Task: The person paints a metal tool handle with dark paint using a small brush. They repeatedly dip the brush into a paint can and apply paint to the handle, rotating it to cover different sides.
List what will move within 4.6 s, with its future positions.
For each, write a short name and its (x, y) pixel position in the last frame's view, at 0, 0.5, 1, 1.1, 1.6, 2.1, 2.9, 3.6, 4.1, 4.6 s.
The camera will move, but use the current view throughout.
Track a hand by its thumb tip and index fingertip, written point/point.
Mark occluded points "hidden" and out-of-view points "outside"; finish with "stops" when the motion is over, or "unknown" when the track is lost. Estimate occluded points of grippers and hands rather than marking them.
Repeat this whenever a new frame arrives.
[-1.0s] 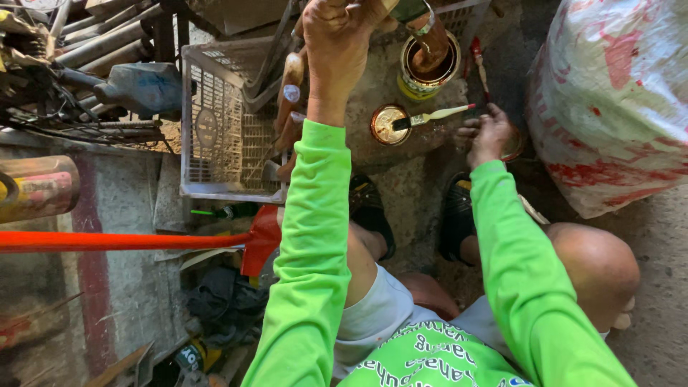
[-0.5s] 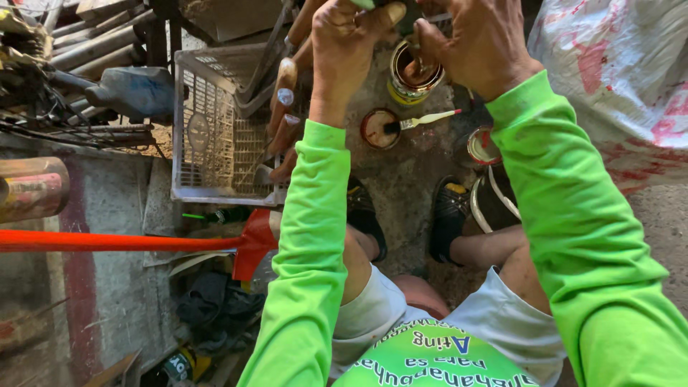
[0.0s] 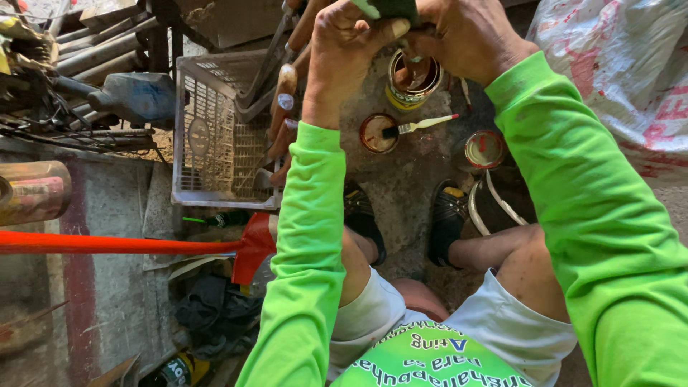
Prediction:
machete with brown wooden handle: (389, 9) outside (323, 12) (326, 16) (346, 44) (319, 31) (323, 26) (338, 30) (334, 29) (314, 24)
small paintbrush with pale yellow handle: (420, 125) (420, 125) (420, 125) (420, 125) (420, 125) (439, 116) (450, 102) (536, 12) (518, 27) (535, 44)
left hand: (401, 26)/(395, 18) (401, 3)/outside outside/(352, 26) (354, 1)/(350, 31) (356, 27)/(347, 44) (353, 14)/(354, 48) (358, 19)/(361, 50) (367, 21)/(368, 40) (363, 18)/(366, 45) (348, 14)/(358, 36)
right hand: (411, 44)/(410, 29) (399, 21)/(408, 20) (371, 29)/(373, 19) (386, 42)/(390, 27) (476, 145)/(476, 138) (467, 123)/(467, 121) (454, 118)/(447, 120) (540, 80)/(523, 77) (526, 77)/(511, 77) (531, 87)/(518, 88)

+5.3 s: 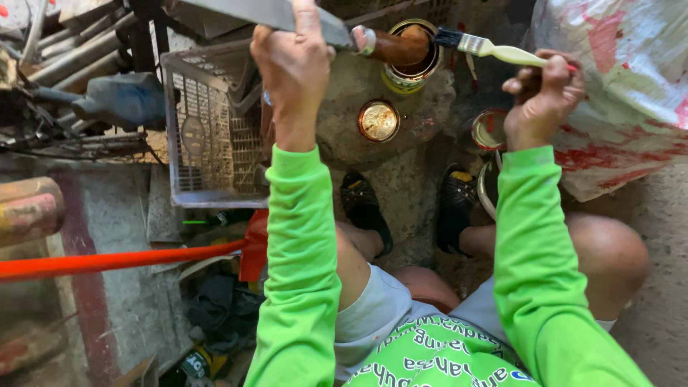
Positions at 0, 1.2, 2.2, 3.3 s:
machete with brown wooden handle: (274, 12) (314, 23) outside (193, 172)
small paintbrush with pale yellow handle: (500, 52) (458, 81) (489, 52) (506, 107)
left hand: outside/(325, 33) (303, 6)/(325, 32) outside/(286, 4) (288, 138)/(294, 140)
right hand: (555, 57)/(547, 57) (505, 99)/(496, 88) (530, 66)/(520, 59) (562, 127)/(546, 118)

